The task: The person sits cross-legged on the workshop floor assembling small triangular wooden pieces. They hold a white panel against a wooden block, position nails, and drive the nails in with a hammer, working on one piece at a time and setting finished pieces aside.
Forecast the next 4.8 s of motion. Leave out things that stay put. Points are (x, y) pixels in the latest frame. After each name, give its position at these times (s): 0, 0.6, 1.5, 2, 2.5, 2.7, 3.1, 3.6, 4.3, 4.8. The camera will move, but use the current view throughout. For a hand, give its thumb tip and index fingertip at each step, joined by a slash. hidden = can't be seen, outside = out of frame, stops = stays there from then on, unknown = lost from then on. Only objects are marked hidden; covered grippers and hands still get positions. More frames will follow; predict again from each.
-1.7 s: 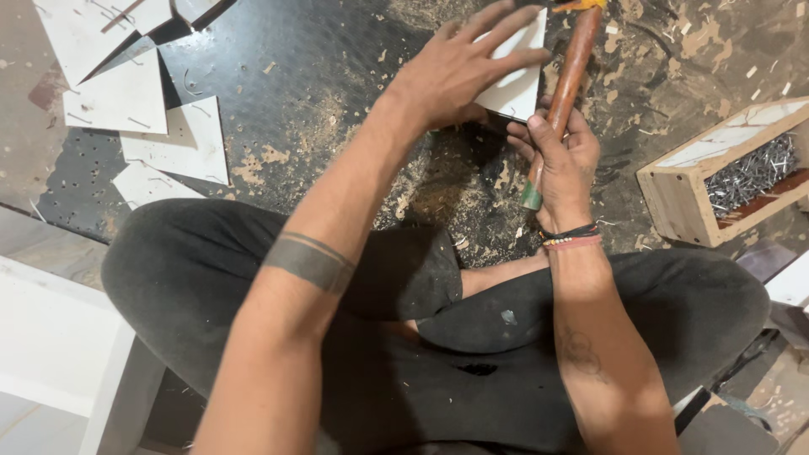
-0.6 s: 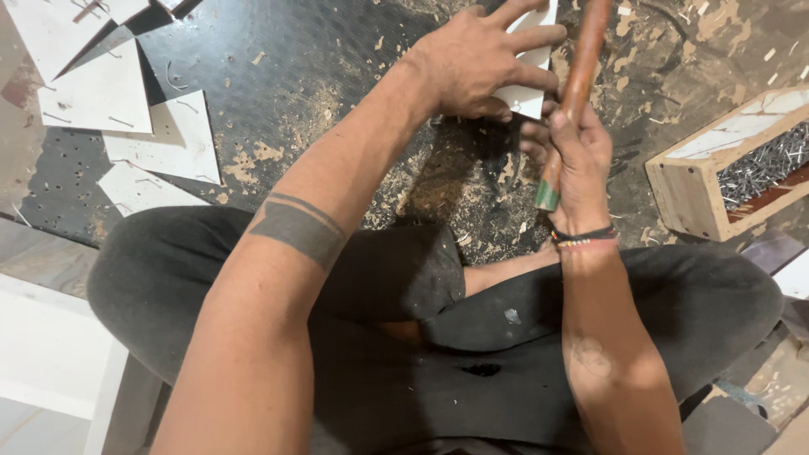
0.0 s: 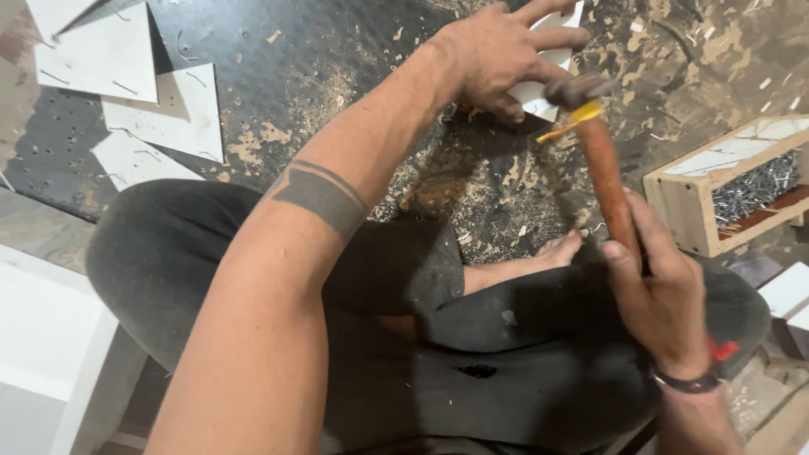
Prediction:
wooden-handled hammer: (604, 174) (658, 193) (710, 180) (673, 193) (659, 193) (642, 183) (627, 174) (723, 167) (735, 64) (735, 64)
white trapezoid panel assembly: (544, 63) (607, 102) (623, 91) (602, 110) (608, 118) (613, 110) (627, 115) (678, 62) outside (652, 8)
brown laminated side panel: hidden hidden (609, 136) (587, 156) (591, 162) (596, 157) (639, 151) (693, 143) (669, 78) (624, 85)
left hand: (512, 122)/(576, 85) (569, 155)/(618, 127) (554, 127)/(573, 72) (540, 128)/(547, 101) (546, 136)/(548, 117) (554, 132)/(554, 114) (558, 131)/(558, 117) (577, 143)/(573, 124) (625, 24)/(631, 39) (558, 45)/(557, 48)
right hand: (614, 241)/(634, 195) (701, 273)/(705, 214) (711, 237)/(710, 207) (670, 250)/(671, 221) (652, 262)/(659, 228) (649, 245)/(665, 205) (655, 236)/(669, 190) (709, 224)/(708, 204) (662, 110)/(718, 50) (644, 99)/(695, 43)

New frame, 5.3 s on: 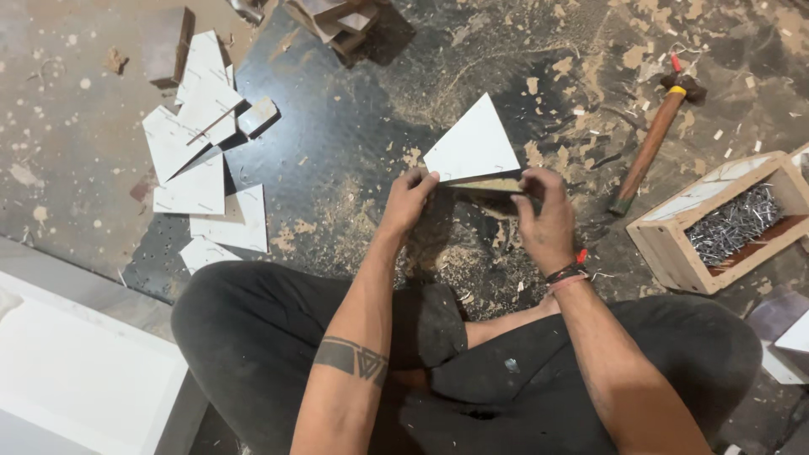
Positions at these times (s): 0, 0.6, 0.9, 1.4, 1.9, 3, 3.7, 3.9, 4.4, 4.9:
white trapezoid panel assembly: (474, 145) (475, 156) (476, 161) (472, 165) (470, 166) (500, 158) (504, 157) stops
left hand: (435, 176)/(435, 186) (432, 183)/(420, 175) (434, 195)/(426, 181) (431, 196)/(424, 193) (425, 194)/(409, 181) (493, 201)/(530, 144) (497, 205)/(534, 142) (506, 212)/(531, 145) (496, 210)/(518, 148) (511, 201)/(529, 147)
right hand: (517, 196)/(530, 173) (511, 189)/(515, 178) (515, 193)/(517, 186) (512, 195)/(516, 189) (515, 196)/(514, 194) (539, 201)/(538, 189) (534, 193)/(535, 189) (532, 193)/(531, 190) (530, 198)/(528, 195) (527, 205)/(528, 201)

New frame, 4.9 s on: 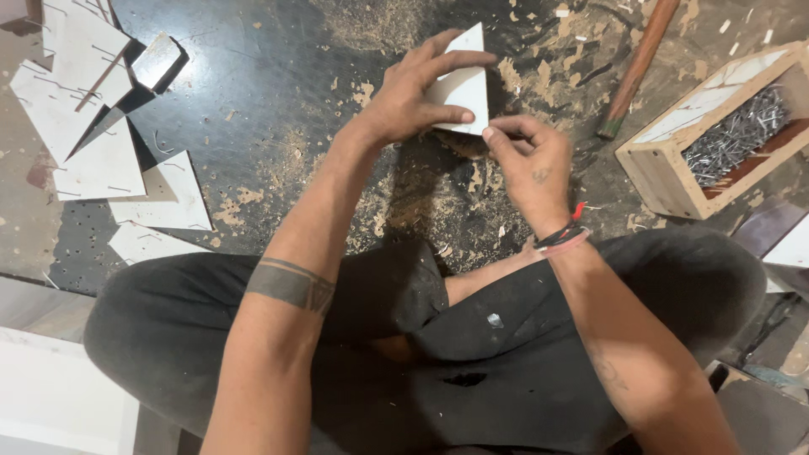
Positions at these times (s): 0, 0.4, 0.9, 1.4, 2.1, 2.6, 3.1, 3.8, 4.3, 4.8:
wooden-handled hammer: (647, 48) (647, 48) (647, 48) (647, 48) (647, 48) (668, 3) outside (695, 146) (622, 104) (648, 102)
white trapezoid panel assembly: (455, 86) (447, 83) (432, 78) (425, 77) (457, 68) (469, 46) (485, 33) (497, 30) (507, 29) (496, 34)
left hand: (474, 128)/(487, 59) (450, 120)/(452, 101) (471, 150)/(453, 104) (435, 154)/(447, 103) (455, 125)/(493, 68) (472, 106)/(515, 37) (490, 98)/(527, 26) (496, 93)/(540, 18) (500, 98)/(546, 20) (426, 87)/(413, 21)
right hand: (490, 132)/(492, 125) (489, 125)/(489, 121) (478, 117)/(480, 114) (473, 116)/(471, 114) (487, 111)/(486, 108) (611, 73)/(659, 28) (623, 143)/(601, 116) (658, 187)/(690, 124) (634, 188)/(655, 132) (634, 188)/(650, 143)

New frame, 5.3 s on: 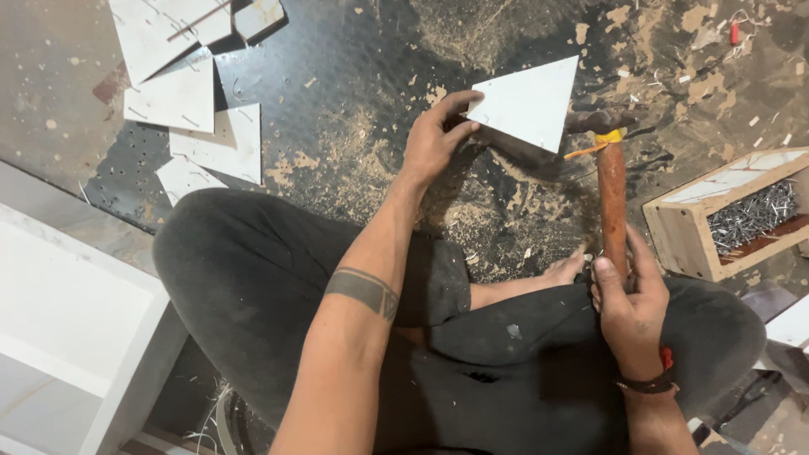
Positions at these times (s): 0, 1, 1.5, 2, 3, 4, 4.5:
wooden-handled hammer: (612, 200) (599, 184) (579, 157) (642, 150) (753, 123) (738, 111) outside
white trapezoid panel assembly: (528, 104) (547, 97) (553, 101) (594, 96) (539, 82) (516, 69) (517, 69)
brown laminated side panel: (514, 145) (529, 142) (536, 143) hidden hidden (514, 98) (514, 98)
left hand: (476, 128)/(479, 97) (488, 123)/(492, 105) (492, 124)/(498, 103) (501, 145)/(499, 120) (525, 96)/(557, 39) (502, 108)/(483, 79) (501, 109)/(488, 76)
right hand: (601, 262)/(619, 227) (602, 252)/(620, 212) (613, 220)/(633, 163) (659, 223)/(682, 178) (636, 208)/(646, 178) (599, 214)/(600, 185) (628, 209)/(623, 192)

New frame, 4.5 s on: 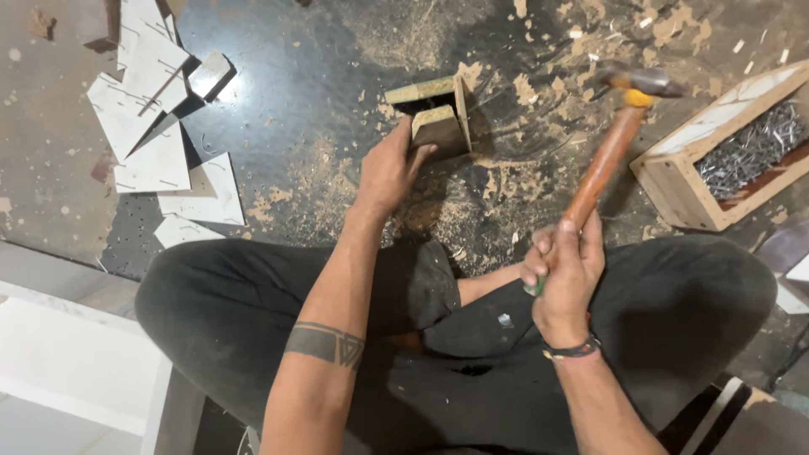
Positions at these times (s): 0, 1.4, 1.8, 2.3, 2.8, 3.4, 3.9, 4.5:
wooden-handled hammer: (607, 162) (519, 181) (534, 171) (561, 165) (556, 164) (552, 150) (532, 131) (561, 161)
white trapezoid panel assembly: (434, 111) (444, 107) (459, 96) (456, 88) (441, 91) (460, 69) (471, 58) (491, 63)
left hand: (432, 147)/(413, 120) (465, 132)/(424, 112) (463, 120)/(439, 112) (424, 147)/(412, 127) (435, 152)/(407, 155) (431, 124)/(399, 81) (444, 115)/(415, 81) (458, 124)/(417, 69)
right hand: (555, 223)/(555, 204) (519, 227)/(509, 207) (532, 218)/(520, 203) (548, 206)/(541, 202) (547, 207)/(539, 192) (535, 212)/(543, 180) (557, 195)/(566, 139) (576, 196)/(576, 142)

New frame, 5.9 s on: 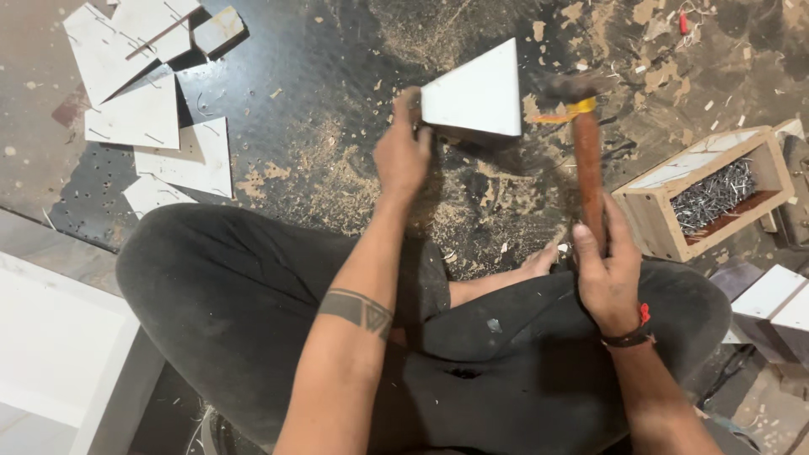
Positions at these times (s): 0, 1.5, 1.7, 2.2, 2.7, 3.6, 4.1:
wooden-handled hammer: (589, 171) (602, 182) (560, 173) (645, 144) (659, 146) (631, 139) (536, 130)
white trapezoid panel assembly: (477, 94) (491, 81) (511, 65) (509, 56) (472, 98) (472, 106) (488, 98)
brown laminated side panel: (471, 134) hidden hidden hidden (475, 110) (473, 138) (488, 133)
left hand: (426, 126)/(414, 86) (469, 129)/(469, 83) (470, 136)/(474, 94) (475, 116)/(484, 64) (433, 134)/(433, 112) (435, 142)/(441, 117) (451, 172)/(443, 132)
right hand: (578, 224)/(599, 193) (601, 229)/(615, 183) (586, 222)/(591, 184) (631, 194)/(636, 170) (641, 190)/(634, 178) (617, 191)/(617, 167) (526, 178)/(550, 139)

